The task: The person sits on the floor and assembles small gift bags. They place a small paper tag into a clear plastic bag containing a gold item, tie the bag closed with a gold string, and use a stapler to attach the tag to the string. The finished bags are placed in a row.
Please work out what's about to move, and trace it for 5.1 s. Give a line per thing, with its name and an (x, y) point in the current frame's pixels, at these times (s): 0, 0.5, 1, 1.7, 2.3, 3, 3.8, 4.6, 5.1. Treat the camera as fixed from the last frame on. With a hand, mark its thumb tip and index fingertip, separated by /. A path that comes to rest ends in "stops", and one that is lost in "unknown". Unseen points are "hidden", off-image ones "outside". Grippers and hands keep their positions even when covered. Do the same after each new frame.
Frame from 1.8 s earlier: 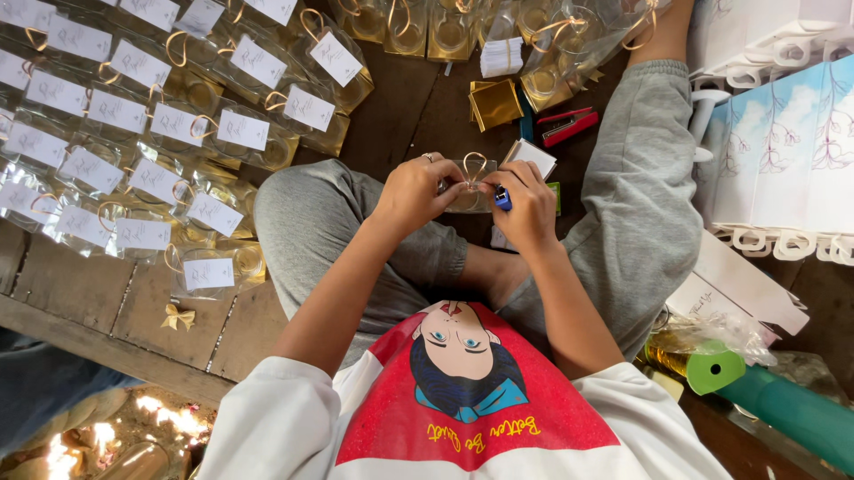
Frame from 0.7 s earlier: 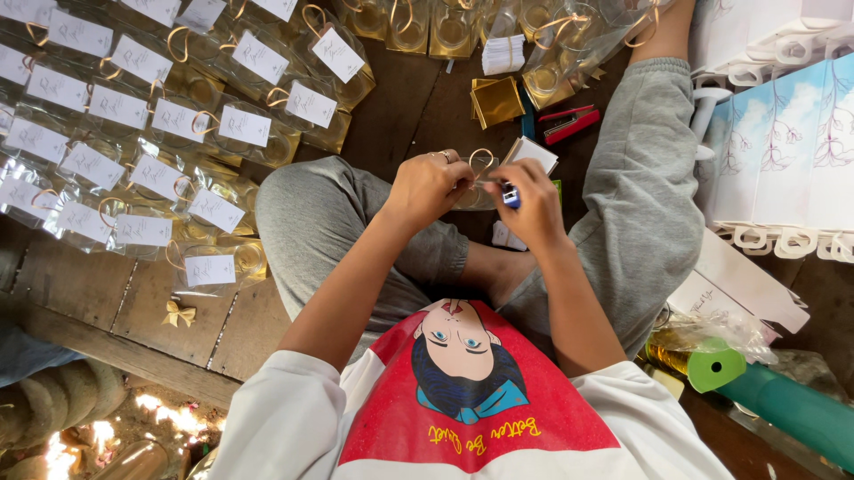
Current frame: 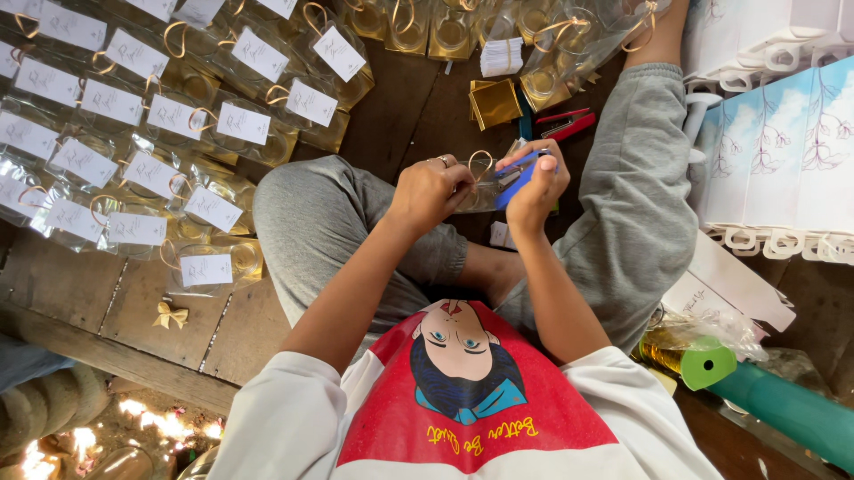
blue stapler: (518, 177) (490, 176) (490, 170) (494, 171) (478, 185) (470, 185) (466, 184) (529, 176) (492, 219)
clear gift bag with gold item and string: (479, 192) (468, 195) (467, 190) (469, 187) (458, 191) (452, 195) (449, 193) (469, 179) (469, 179)
white paper tag: hidden hidden hidden hidden hidden hidden hidden (420, 206) (454, 232)
left hand: (468, 189)/(467, 183) (465, 189)/(464, 184) (473, 207)/(472, 176) (475, 201)/(477, 148) (456, 193)/(452, 143) (463, 215)/(453, 145) (461, 210)/(443, 137) (385, 159)/(424, 145) (443, 180)/(478, 174)
right hand: (552, 155)/(515, 158) (522, 161)/(485, 166) (521, 154)/(483, 169) (523, 149)/(485, 167) (508, 179)/(474, 176) (500, 174)/(470, 180) (494, 173)/(464, 182) (491, 150)/(515, 158) (476, 222)/(478, 210)

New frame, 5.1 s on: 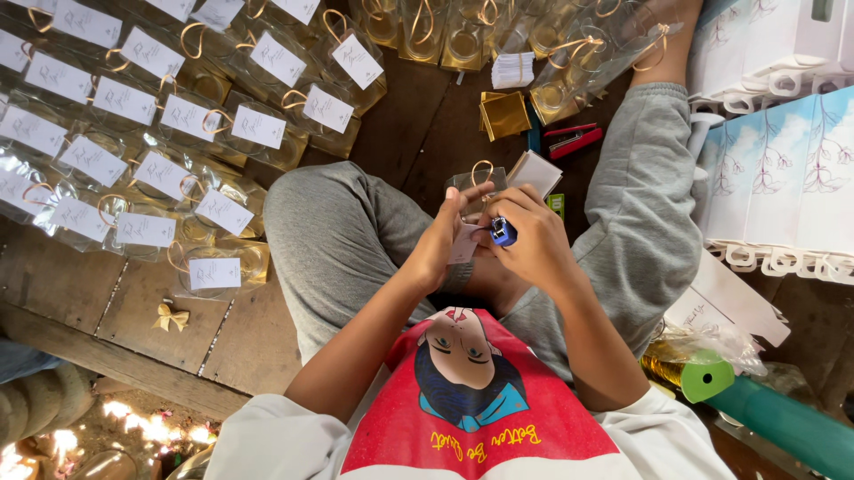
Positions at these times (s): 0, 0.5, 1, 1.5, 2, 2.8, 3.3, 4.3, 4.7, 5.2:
blue stapler: (503, 232) (548, 220) (511, 207) (505, 202) (539, 197) (500, 185) (496, 186) (501, 186) (521, 217) (502, 206)
white paper tag: (463, 243) (493, 213) (487, 214) (485, 214) (485, 211) (483, 216) (482, 217) (483, 216) (488, 212) (489, 220)
left hand: (453, 191)/(487, 186) (467, 202)/(483, 192) (477, 198)/(480, 192) (477, 198)/(478, 191) (474, 200)/(477, 194) (476, 197)/(476, 184) (475, 202)/(480, 180) (470, 202)/(470, 162) (473, 202)/(476, 176) (475, 202)/(472, 193)
right hand: (487, 234)/(490, 223) (517, 206)/(514, 204) (500, 200)/(506, 201) (500, 185)/(503, 193) (507, 187)/(525, 182) (535, 169)/(493, 177) (526, 165)/(489, 181) (537, 161)/(493, 178) (498, 206)/(499, 198) (489, 189)/(485, 193)

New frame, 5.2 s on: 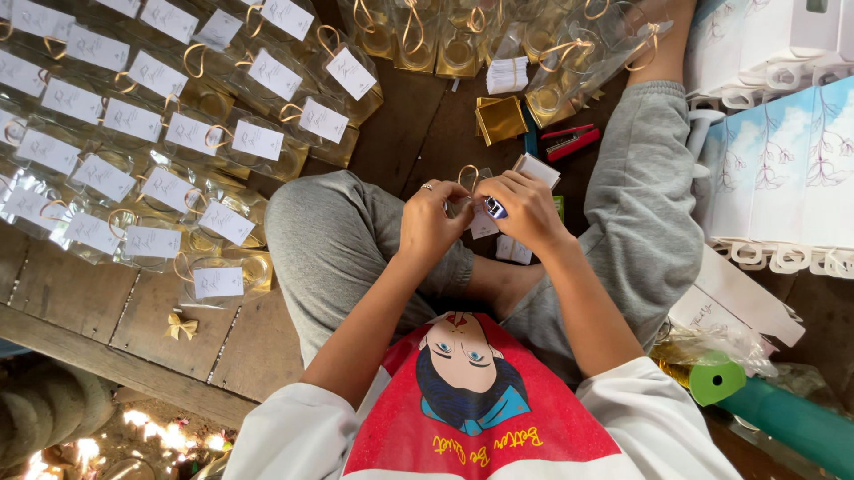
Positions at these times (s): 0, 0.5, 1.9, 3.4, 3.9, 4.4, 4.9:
blue stapler: (495, 208) (492, 206) (485, 196) (481, 195) (481, 193) (541, 205) (578, 225)
left hand: (469, 205)/(465, 196) (468, 206)/(465, 201) (466, 202)/(462, 205) (478, 212)/(455, 149) (481, 219)/(465, 155) (417, 204)/(444, 211) (468, 236)/(449, 173)
right hand: (482, 192)/(478, 196) (482, 195)/(479, 194) (517, 177)/(485, 186) (507, 174)/(479, 190) (510, 170)/(476, 187) (504, 201)/(517, 195) (559, 199)/(561, 193)

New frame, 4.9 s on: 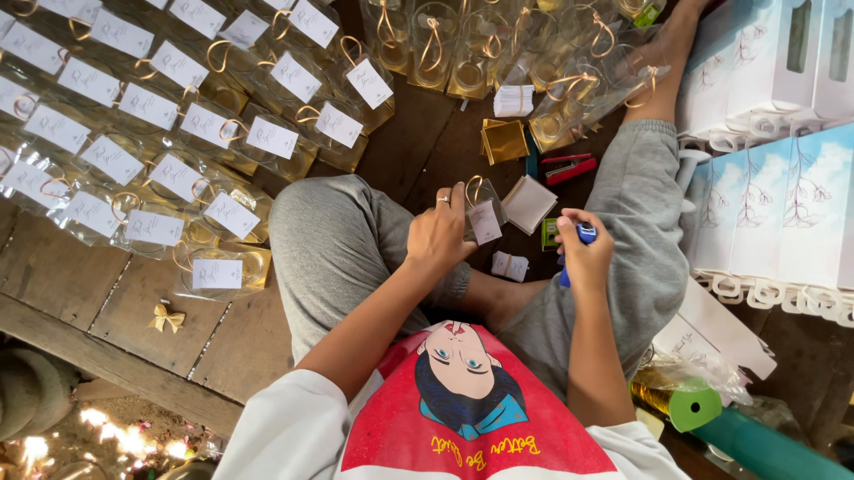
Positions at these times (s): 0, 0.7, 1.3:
clear gift bag with gold item and string: (480, 212) (355, 175) (215, 149)
white paper tag: (484, 221) (324, 168) (179, 111)
left hand: (471, 247)/(458, 185) (357, 199)/(290, 160) (215, 145)/(160, 145)

